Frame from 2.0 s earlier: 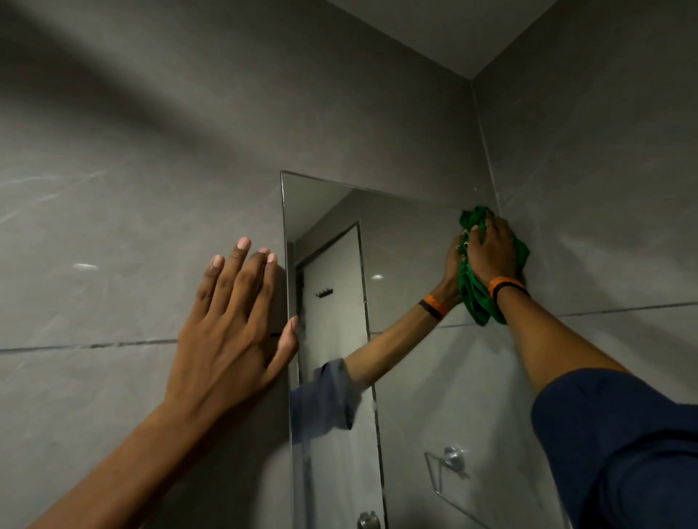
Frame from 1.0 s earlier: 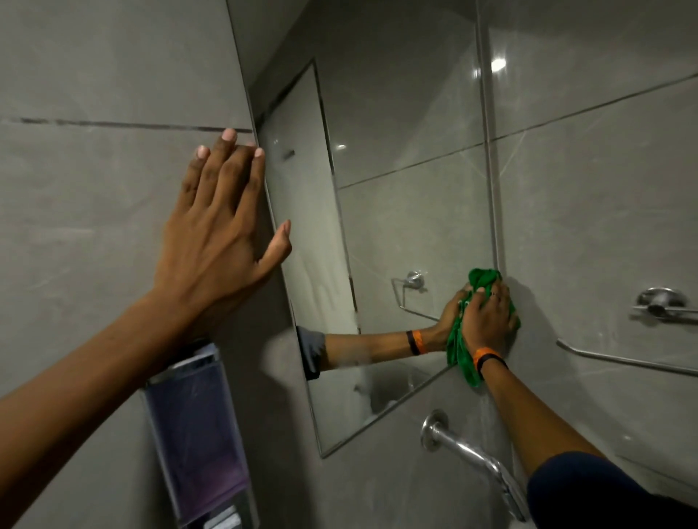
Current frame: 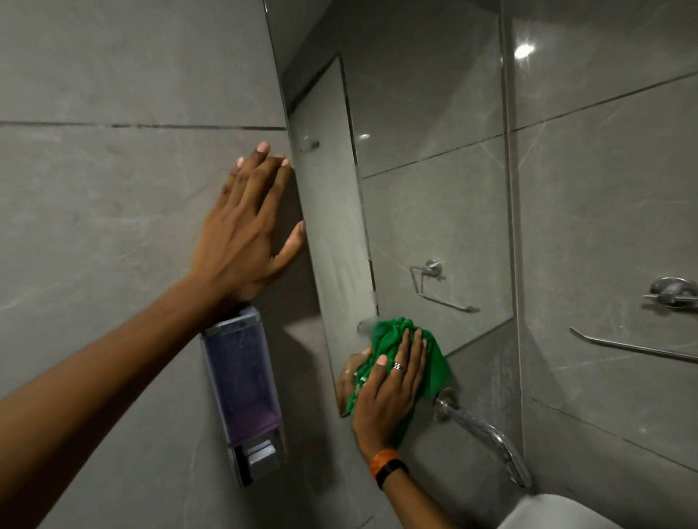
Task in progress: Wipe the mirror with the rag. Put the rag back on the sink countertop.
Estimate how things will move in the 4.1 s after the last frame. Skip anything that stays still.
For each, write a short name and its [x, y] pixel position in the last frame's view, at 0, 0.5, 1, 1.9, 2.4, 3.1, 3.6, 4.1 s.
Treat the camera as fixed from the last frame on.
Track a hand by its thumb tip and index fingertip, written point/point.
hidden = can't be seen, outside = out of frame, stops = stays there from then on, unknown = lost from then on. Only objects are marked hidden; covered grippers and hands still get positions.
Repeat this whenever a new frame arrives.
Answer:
green rag: [399, 369] [371, 319] [340, 124] outside [13, 74] outside outside outside
left hand: [304, 218]/[277, 155] [292, 216]/[270, 153] [223, 125]/[188, 53] outside outside outside outside outside
right hand: [388, 355]/[410, 334] [356, 293]/[381, 277] [315, 62]/[350, 52] outside outside outside outside outside

